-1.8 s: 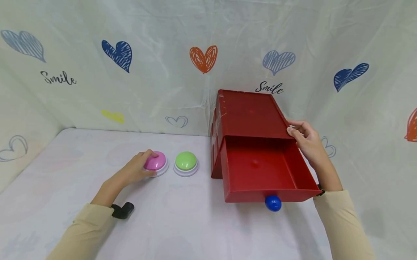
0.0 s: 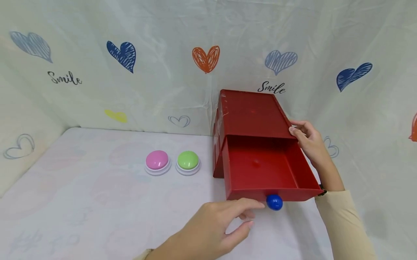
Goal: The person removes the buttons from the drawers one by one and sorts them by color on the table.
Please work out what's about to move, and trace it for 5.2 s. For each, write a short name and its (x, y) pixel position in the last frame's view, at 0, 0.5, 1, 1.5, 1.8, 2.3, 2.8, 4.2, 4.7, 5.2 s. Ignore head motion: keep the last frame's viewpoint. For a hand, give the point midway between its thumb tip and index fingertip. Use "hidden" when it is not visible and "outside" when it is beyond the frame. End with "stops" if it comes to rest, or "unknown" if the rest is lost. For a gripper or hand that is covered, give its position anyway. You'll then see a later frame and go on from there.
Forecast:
red drawer with blue knob: (267, 171) (267, 171) (269, 171) (268, 167) (266, 165) (266, 163) (266, 162) (262, 151) (260, 147) (259, 145)
left hand: (258, 219) (275, 213) (280, 209) (278, 202) (277, 197) (276, 194) (277, 192) (267, 165) (264, 155) (263, 152)

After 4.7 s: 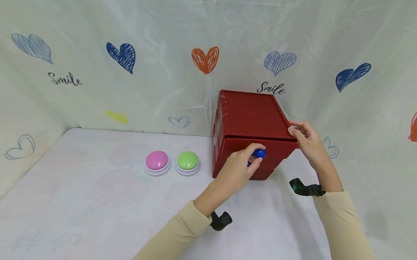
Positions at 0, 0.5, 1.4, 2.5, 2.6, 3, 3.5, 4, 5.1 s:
left hand: (263, 155) (262, 152) (260, 150) (260, 150) (260, 150) (252, 159) (253, 167) (253, 168) (257, 187)
right hand: (289, 125) (288, 126) (288, 126) (281, 119) (280, 119) (282, 120) stops

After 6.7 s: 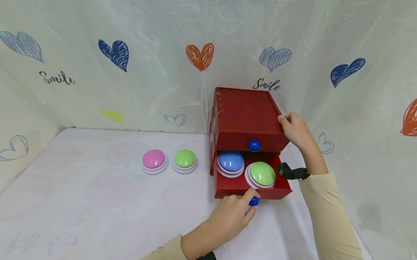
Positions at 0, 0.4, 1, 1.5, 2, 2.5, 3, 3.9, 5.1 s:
blue button with white base: (231, 163) (231, 163) (231, 163) (231, 163) (231, 163) (231, 163) (231, 163) (232, 176) (232, 177)
left hand: (257, 206) (257, 209) (259, 217) (259, 226) (260, 230) (260, 228) (252, 207) (233, 184) (235, 182)

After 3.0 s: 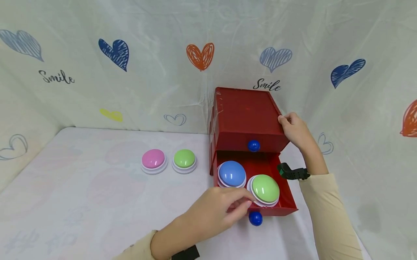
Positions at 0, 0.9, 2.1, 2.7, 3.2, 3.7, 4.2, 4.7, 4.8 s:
blue button with white base: (232, 176) (232, 175) (232, 176) (233, 177) (233, 176) (233, 176) (235, 177) (240, 170) (240, 169)
left hand: (252, 207) (233, 184) (235, 183) (236, 182) (236, 183) (238, 184) (240, 182) (245, 177) (245, 176)

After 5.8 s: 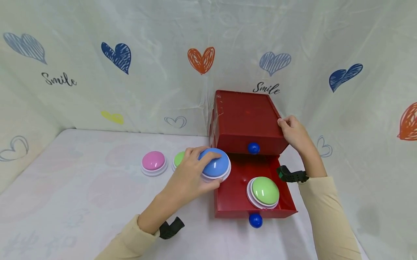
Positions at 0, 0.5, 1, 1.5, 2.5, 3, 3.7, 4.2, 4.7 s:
blue button with white base: (214, 165) (193, 161) (177, 158) (156, 157) (129, 158) (122, 162) stops
left hand: (218, 170) (196, 165) (178, 162) (155, 159) (128, 159) (121, 162) stops

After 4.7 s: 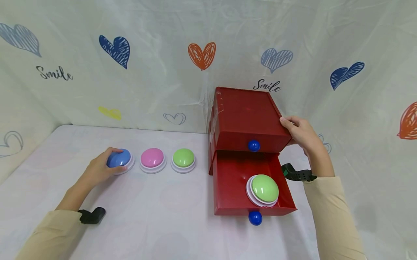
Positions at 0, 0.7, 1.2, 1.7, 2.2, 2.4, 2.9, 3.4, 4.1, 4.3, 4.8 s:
left hand: (120, 159) (119, 159) (137, 150) (182, 155) (228, 172) (239, 176) (255, 186) (261, 195) (263, 200) stops

